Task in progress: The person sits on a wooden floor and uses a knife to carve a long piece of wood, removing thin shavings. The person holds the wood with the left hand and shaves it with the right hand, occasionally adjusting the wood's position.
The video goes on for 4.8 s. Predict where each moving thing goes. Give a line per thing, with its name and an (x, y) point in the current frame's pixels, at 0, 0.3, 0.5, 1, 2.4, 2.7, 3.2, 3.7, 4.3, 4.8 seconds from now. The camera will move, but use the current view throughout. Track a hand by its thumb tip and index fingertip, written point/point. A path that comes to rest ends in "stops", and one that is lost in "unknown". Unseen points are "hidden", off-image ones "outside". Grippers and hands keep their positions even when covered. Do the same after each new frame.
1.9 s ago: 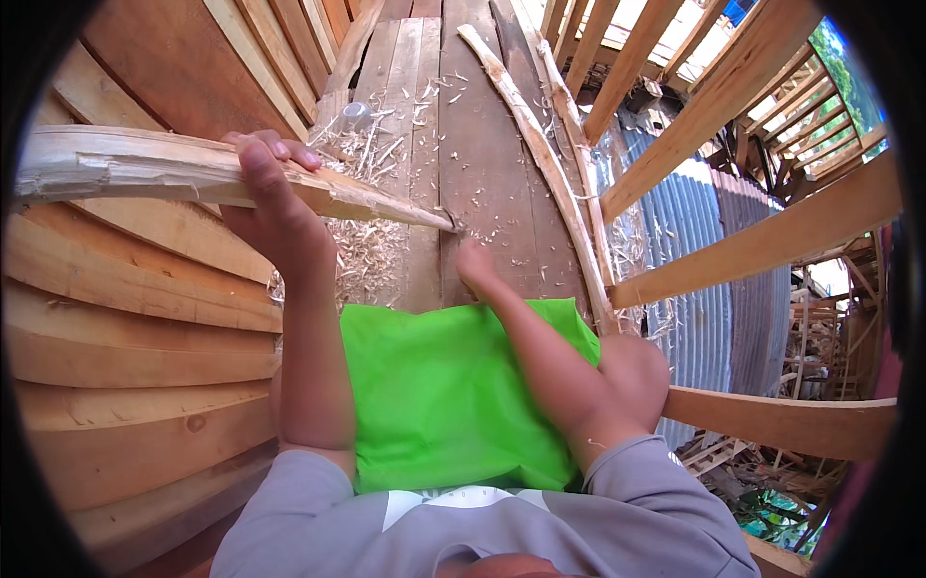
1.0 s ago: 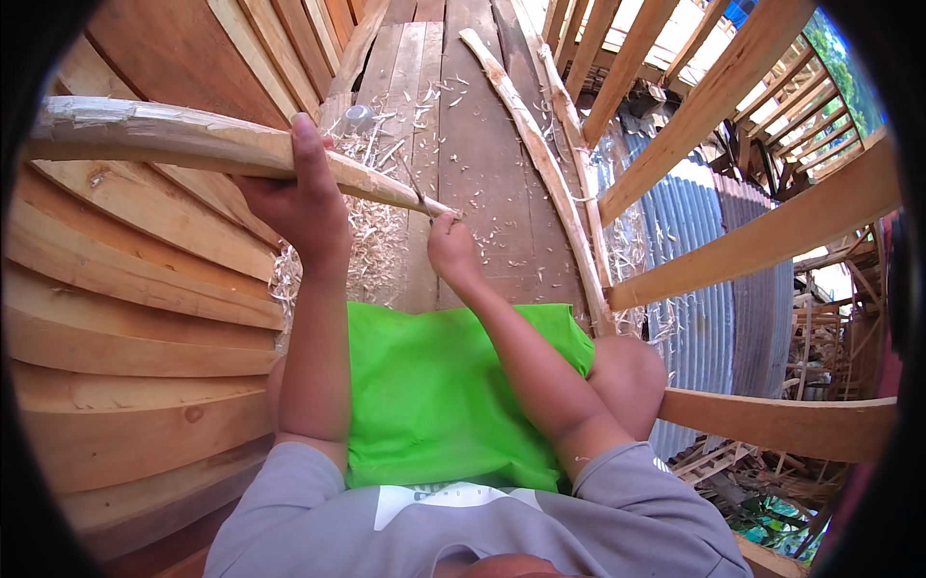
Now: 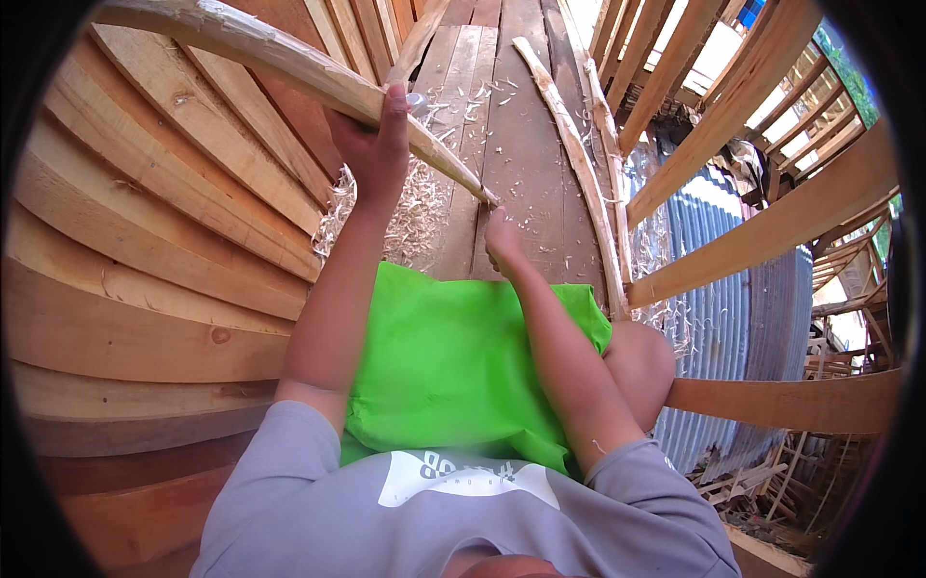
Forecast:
thin-bladed knife: (489, 202) (494, 195) (500, 206) hidden (523, 226) (591, 222) (703, 233) (694, 129) outside hidden
bright green cloth bag: (466, 364) (466, 364) (466, 364) (466, 364) (516, 349) (549, 347) (599, 351) (537, 392) (500, 402) (528, 408)
left hand: (400, 90)/(362, 86) (317, 211)/(315, 195) (283, 360)/(293, 341) (315, 452)/(310, 430) (415, 431)/(396, 387) (434, 439)/(425, 401) (427, 426)/(432, 407) (262, 540)/(242, 499) (312, 440)/(327, 414) (705, 163)/(722, 112)
right hand: (500, 209)/(492, 238) (509, 207)/(502, 241) (512, 211)/(509, 244) (517, 212)/(518, 242) (538, 246)/(563, 260) (615, 276)/(643, 268) (704, 274)/(731, 257) (732, 362)/(783, 307) (614, 33)/(619, 74) (601, 154)/(600, 150)

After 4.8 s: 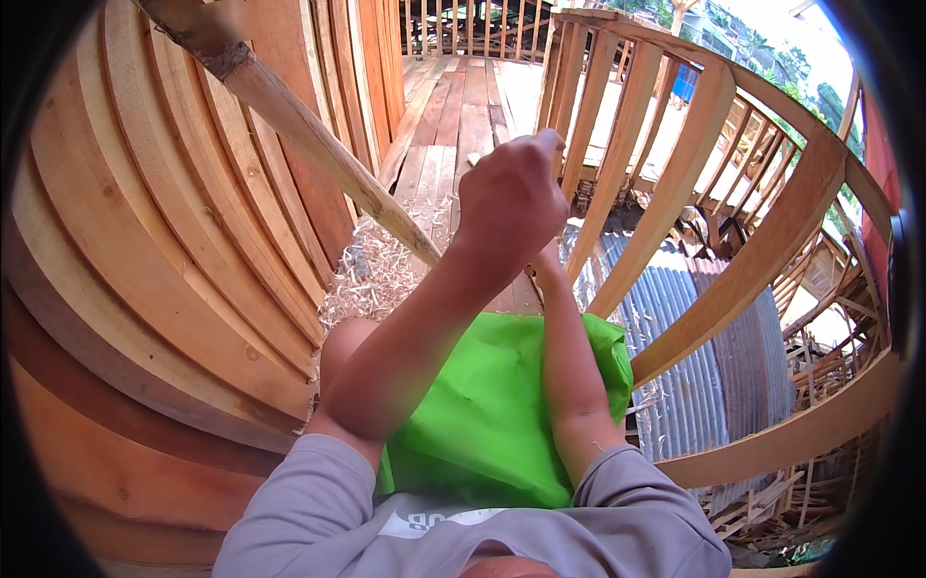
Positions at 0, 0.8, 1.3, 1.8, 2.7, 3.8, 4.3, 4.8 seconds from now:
long carved wooden pole: (315, 142) (315, 142) (315, 142) (315, 142) (369, 204) (387, 210) stops
thin-bladed knife: hidden hidden hidden (504, 298) (462, 277) stops
left hand: (532, 186)/(540, 162) (494, 258)/(493, 253) (493, 264)/(497, 251) (458, 237)/(466, 211) (403, 219)/(394, 215) (409, 230)/(405, 222) stops
right hand: (522, 223)/(524, 223) (515, 282)/(517, 291) (509, 294)/(513, 302) (498, 288)/(508, 303) (465, 283)/(467, 290) (471, 283)/(467, 304) stops

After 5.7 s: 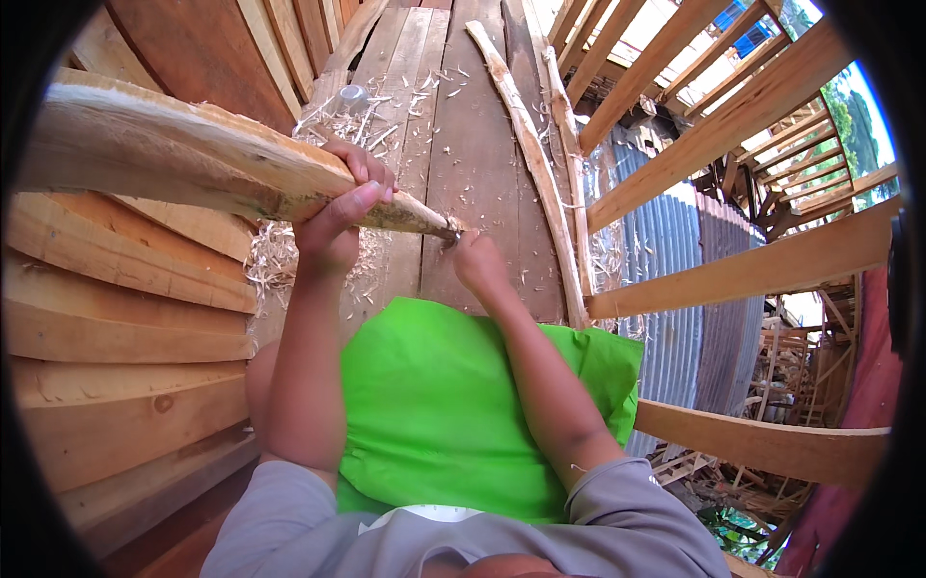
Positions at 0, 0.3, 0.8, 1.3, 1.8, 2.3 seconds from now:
thin-bladed knife: (453, 231) (448, 213) (460, 226) (457, 226) (459, 224) (474, 190)
right hand: (465, 220)/(460, 250) (471, 223)/(466, 250) (475, 228)/(470, 256) (473, 225)/(470, 252) (475, 223)/(480, 243) (481, 216)/(479, 229)

